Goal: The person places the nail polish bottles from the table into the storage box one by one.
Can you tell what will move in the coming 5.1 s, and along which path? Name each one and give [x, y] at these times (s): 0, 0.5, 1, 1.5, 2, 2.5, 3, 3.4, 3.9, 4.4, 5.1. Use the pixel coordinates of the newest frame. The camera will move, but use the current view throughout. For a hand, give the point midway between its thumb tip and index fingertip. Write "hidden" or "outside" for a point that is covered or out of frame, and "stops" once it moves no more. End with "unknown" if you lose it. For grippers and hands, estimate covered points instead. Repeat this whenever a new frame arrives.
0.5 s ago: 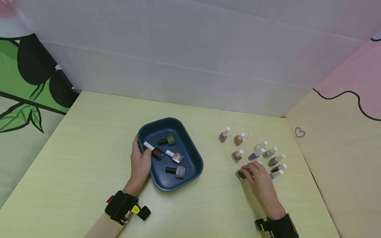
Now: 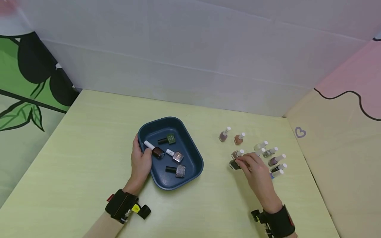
dark navy nail polish bottle: [236, 165] [218, 149] [195, 137] [182, 140] [179, 149] [177, 151] hidden hidden hidden hidden [174, 148]
right hand: [231, 162] [215, 146] [189, 135] [174, 137] [169, 144] [168, 144] [159, 147] [158, 148] [161, 151] [160, 151] [170, 131]

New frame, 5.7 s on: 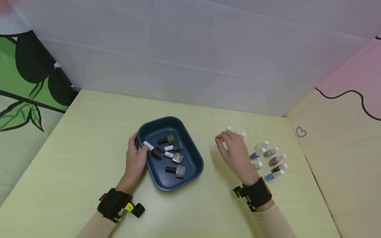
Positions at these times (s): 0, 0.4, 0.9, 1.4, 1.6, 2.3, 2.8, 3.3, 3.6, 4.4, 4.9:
rose glitter nail polish bottle: [240, 150] [240, 150] [240, 150] [237, 153] [238, 154] [235, 153] [234, 150] [228, 145] [222, 140] [196, 126] [176, 128]
left hand: [138, 138] [139, 127] stops
right hand: [210, 140] [228, 144] [233, 152] [231, 152] [231, 151] [231, 151] [230, 146] [225, 141] [219, 134] [193, 118] [170, 119]

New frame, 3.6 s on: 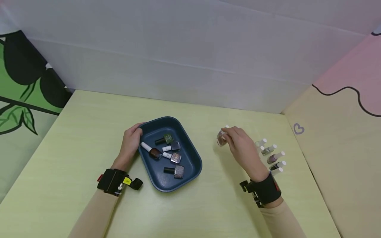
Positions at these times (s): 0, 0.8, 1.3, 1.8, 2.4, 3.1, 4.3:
rose glitter nail polish bottle: [221, 139] [197, 125] [174, 127] [158, 129] [151, 136] stops
right hand: [217, 133] [191, 117] [167, 119] [152, 123] [149, 129] [151, 132] [154, 133]

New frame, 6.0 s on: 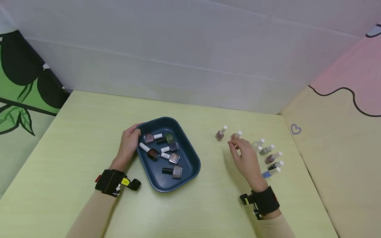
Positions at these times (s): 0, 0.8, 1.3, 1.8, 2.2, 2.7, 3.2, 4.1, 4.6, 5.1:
silver glitter nail polish bottle: [251, 165] [251, 165] [249, 165] [249, 165] [246, 165] [231, 158] [218, 150] [172, 158] [163, 178] [163, 178]
right hand: [223, 144] [240, 158] [244, 160] [244, 160] [242, 160] [229, 153] [214, 146] [161, 153] [151, 174] [150, 174]

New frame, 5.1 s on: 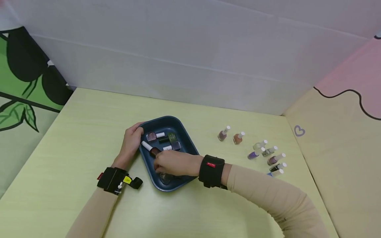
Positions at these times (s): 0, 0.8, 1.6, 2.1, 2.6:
right hand: [152, 172] [151, 170] [152, 170] [153, 164] [168, 148]

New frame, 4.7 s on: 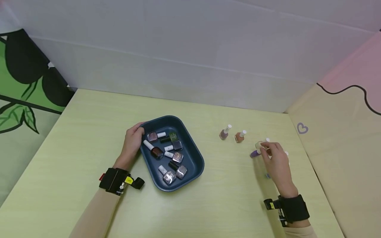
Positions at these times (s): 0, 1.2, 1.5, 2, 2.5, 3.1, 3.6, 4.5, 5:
purple nail polish bottle: [255, 153] [255, 152] [258, 148] [258, 142] [244, 134] [206, 133] [187, 146] [189, 157] [188, 160]
right hand: [255, 147] [256, 147] [259, 143] [261, 137] [246, 129] [204, 130] [183, 143] [178, 151] [174, 155]

